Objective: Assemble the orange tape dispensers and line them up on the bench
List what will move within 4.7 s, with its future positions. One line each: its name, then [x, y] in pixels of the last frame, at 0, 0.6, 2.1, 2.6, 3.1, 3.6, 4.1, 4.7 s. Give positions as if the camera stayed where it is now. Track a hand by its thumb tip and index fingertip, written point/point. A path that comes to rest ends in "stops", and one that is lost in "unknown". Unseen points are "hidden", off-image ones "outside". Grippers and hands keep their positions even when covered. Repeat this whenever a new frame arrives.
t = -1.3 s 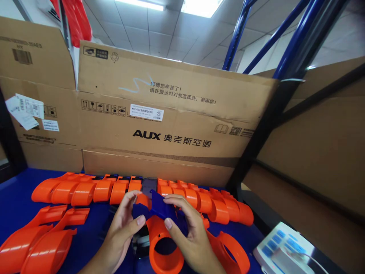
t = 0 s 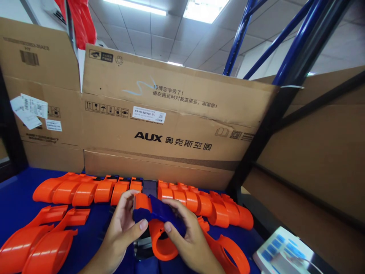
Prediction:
orange tape dispenser body: [160, 229] [156, 209] [82, 240] [77, 241] [75, 245] stops
orange tape dispenser body: [54, 247] [54, 247] [54, 247] [54, 247] [86, 243] [126, 238] [169, 248] [128, 236]
blue plastic cover: [165, 213] [159, 221] hidden hidden hidden hidden hidden hidden
left hand: [146, 215]/[138, 190] [145, 213]/[136, 195] [63, 255]/[92, 230] [66, 258]/[98, 230] unknown
right hand: [165, 220]/[165, 200] [161, 229]/[162, 207] [189, 202]/[173, 208] [186, 204]/[174, 213] [185, 204]/[173, 211] [168, 207]/[163, 200] [178, 198]/[174, 207] [157, 232]/[156, 229]

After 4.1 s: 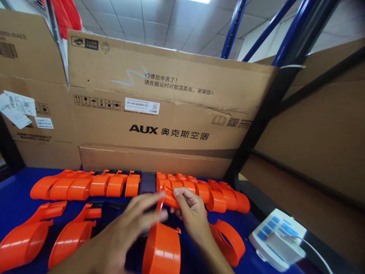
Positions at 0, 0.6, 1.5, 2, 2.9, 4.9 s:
orange tape dispenser body: [163, 236] [125, 227] [129, 231] [129, 231] [143, 233] [127, 227]
serrated metal blade: hidden hidden hidden hidden [166, 191] [137, 179]
left hand: [153, 255]/[166, 211] [131, 190]/[129, 195] [134, 191]/[132, 197] [135, 190]/[133, 195] [148, 200]/[148, 192] [130, 187]/[127, 198]
right hand: [174, 188]/[171, 197] [156, 221]/[155, 219] [150, 226]/[147, 223] [153, 216]/[152, 217] [170, 189]/[170, 189] [152, 210]/[152, 203]

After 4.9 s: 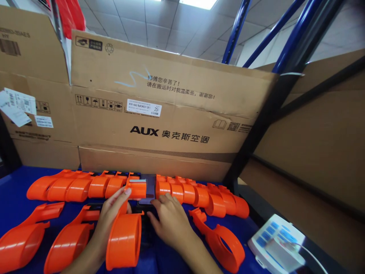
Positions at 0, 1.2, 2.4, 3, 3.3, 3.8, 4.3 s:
orange tape dispenser body: [125, 231] [143, 232] [140, 243] stops
serrated metal blade: [137, 181] [143, 188] [148, 193] [144, 193] stops
black roller: hidden [155, 192] [147, 199] [143, 198] stops
small blue plastic guard: hidden hidden hidden [166, 197] [160, 201] [156, 208] [159, 209]
left hand: [129, 189]/[127, 200] [145, 198]/[145, 189] [146, 205]/[147, 195] [145, 202]/[144, 192] [145, 201]/[143, 192] [145, 202]/[142, 191] [147, 202]/[144, 190]
right hand: [151, 213]/[151, 206] [165, 196]/[161, 190] [171, 217]/[168, 216] [164, 195]/[167, 195] [158, 201]/[162, 199] [154, 210]/[159, 216] [159, 208]/[163, 210]

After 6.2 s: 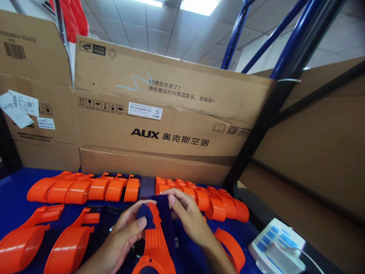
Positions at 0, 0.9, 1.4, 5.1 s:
orange tape dispenser body: [154, 251] [159, 227] [160, 225] [39, 250]
small blue plastic guard: [145, 217] [138, 207] [139, 207] hidden
left hand: [147, 215]/[153, 202] [142, 205]/[138, 189] [143, 206]/[138, 189] unknown
right hand: [167, 196]/[164, 200] [163, 210]/[165, 199] [161, 209]/[161, 197] [185, 192]/[167, 204]

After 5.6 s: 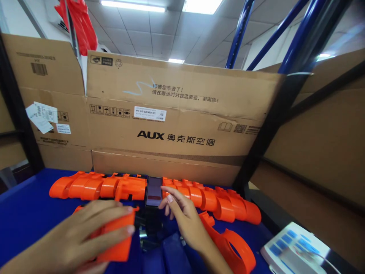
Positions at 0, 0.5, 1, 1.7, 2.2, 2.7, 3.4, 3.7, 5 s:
orange tape dispenser body: hidden [173, 227] [149, 232] [148, 236] [150, 233] [150, 233] [153, 235] [152, 236] [139, 227]
serrated metal blade: hidden hidden hidden [179, 216] [173, 190] [173, 190] [164, 191] [161, 191] [149, 181]
right hand: [168, 194]/[161, 191] [182, 183]/[182, 193] [180, 204]/[180, 213] [188, 222]/[185, 220] [179, 190]/[180, 193] [179, 188]/[179, 192] [170, 195]/[166, 197] [170, 199]/[163, 197] [162, 222]/[160, 222]

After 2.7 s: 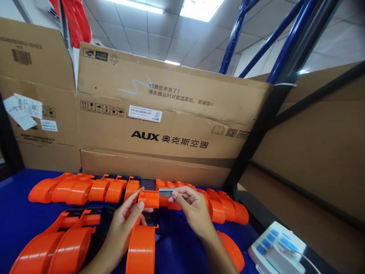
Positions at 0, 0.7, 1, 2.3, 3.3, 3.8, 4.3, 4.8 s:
orange tape dispenser body: [143, 238] [145, 240] [144, 241] [130, 232] [142, 240] [142, 242] [143, 242] [137, 244]
serrated metal blade: [167, 193] [158, 194] [155, 194] [143, 183] [150, 190] [153, 192] [151, 193] [145, 191]
black roller: hidden hidden hidden hidden [156, 198] [154, 198] [152, 199] [144, 197]
left hand: [144, 199]/[142, 188] [146, 203]/[144, 187] [147, 203]/[145, 188] [135, 192]/[135, 186] [145, 201]/[142, 186] [148, 205]/[144, 189] [147, 205]/[144, 189] [142, 204]/[139, 189]
right hand: [173, 191]/[173, 195] [164, 198]/[160, 200] [164, 202]/[156, 199] [155, 226]/[152, 225] [164, 203]/[163, 200] [163, 205]/[161, 200] [161, 205]/[157, 197] [173, 214]/[171, 215]

